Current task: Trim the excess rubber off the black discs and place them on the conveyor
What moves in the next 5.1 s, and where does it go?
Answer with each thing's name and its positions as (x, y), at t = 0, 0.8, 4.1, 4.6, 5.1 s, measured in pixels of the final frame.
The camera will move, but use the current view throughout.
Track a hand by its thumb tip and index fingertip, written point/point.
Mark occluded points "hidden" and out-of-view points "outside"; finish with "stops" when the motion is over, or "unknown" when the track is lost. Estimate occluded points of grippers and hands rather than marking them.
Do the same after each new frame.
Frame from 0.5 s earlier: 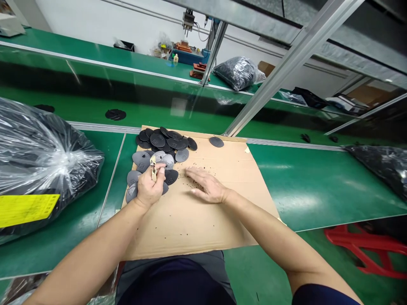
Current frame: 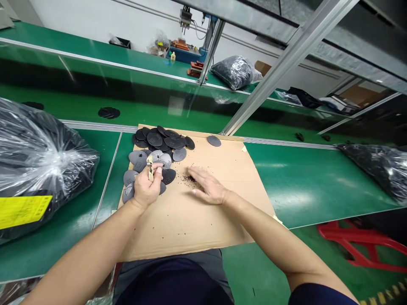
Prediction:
plastic-lined cardboard waste box: (102, 291) (102, 291) (82, 271) (88, 267) (95, 263)
small pile of black rubber trimmings: (189, 179) (183, 179) hidden (168, 217) (166, 214)
left hand: (159, 169)/(161, 165) (160, 169)/(161, 165) outside unknown
right hand: (191, 191)/(187, 169) (183, 198)/(177, 176) (146, 233)/(143, 208) (164, 184)/(170, 186) (163, 231)/(166, 200)

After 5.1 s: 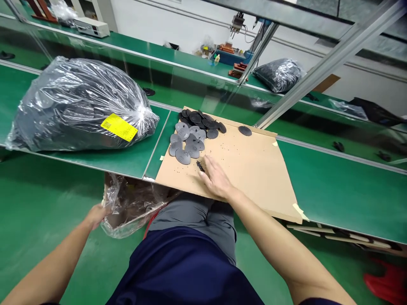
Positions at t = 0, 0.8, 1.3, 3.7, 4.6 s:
left hand: (110, 212)/(109, 211) (106, 219)/(105, 218) (112, 234)/(113, 229) (117, 228)/(119, 225) (117, 228)/(119, 224)
right hand: (199, 172)/(203, 157) (174, 182)/(180, 165) (172, 176)/(179, 163) (149, 207)/(155, 180) (126, 220)/(127, 193)

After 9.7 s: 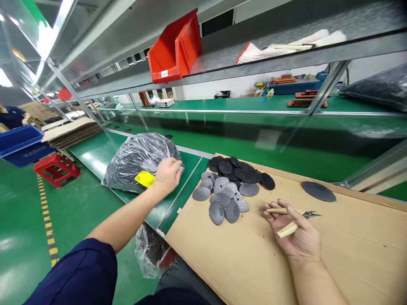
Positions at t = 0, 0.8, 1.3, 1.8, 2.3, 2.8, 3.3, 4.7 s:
cream-handled cutting pliers: (293, 219) (296, 220) (292, 219) (293, 221) (291, 220) (270, 217) hidden (254, 218)
left hand: (182, 171)/(183, 164) (160, 157)/(160, 160) (170, 167)/(166, 157) unknown
right hand: (285, 204)/(281, 202) (286, 204)/(282, 202) (283, 204)/(279, 202) (281, 204)/(277, 201) (280, 205)/(277, 202) (269, 223)/(282, 217) (167, 164)/(165, 161) (179, 177)/(175, 178)

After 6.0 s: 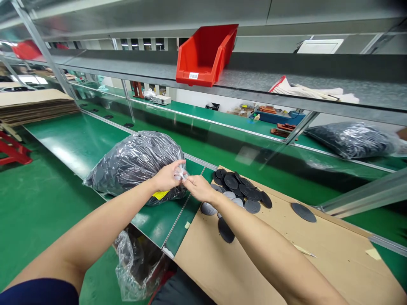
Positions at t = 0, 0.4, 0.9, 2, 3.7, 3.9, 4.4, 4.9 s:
slim silver utility knife: hidden hidden hidden hidden (345, 53) (261, 136) (196, 200) (192, 193)
left hand: (182, 183)/(185, 162) (180, 187)/(185, 166) (181, 187)/(186, 167) (181, 185)/(186, 171) (175, 190)/(174, 189) (175, 190)/(174, 189) (169, 194)/(169, 191) (170, 196)/(170, 193)
right hand: (183, 180)/(191, 189) (182, 190)/(193, 198) (181, 169)/(183, 184) (186, 173)/(185, 190) (346, 76)/(333, 85) (276, 145)/(272, 152) (202, 210)/(205, 225) (197, 202)/(197, 215)

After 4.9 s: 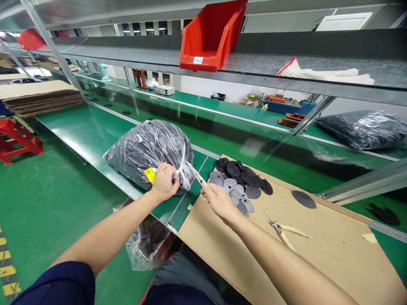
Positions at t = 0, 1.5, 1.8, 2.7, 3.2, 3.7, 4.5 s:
clear bag of black discs with yellow label: (151, 154) (150, 155) (151, 155) (151, 154) (152, 153) (156, 154) (165, 158)
slim silver utility knife: (198, 176) (190, 181) (187, 179) (189, 182) (186, 181) (209, 167) (219, 176)
left hand: (176, 179)/(176, 176) (176, 178)/(174, 179) (175, 177)/(175, 179) (176, 175)/(175, 180) (175, 175)/(173, 182) (175, 180)/(172, 185) (191, 194)/(186, 174)
right hand: (202, 184)/(202, 195) (193, 180)/(194, 194) (191, 181)/(194, 191) (189, 184)/(193, 191) (189, 184)/(193, 191) (208, 172)/(206, 183) (210, 185)/(215, 187)

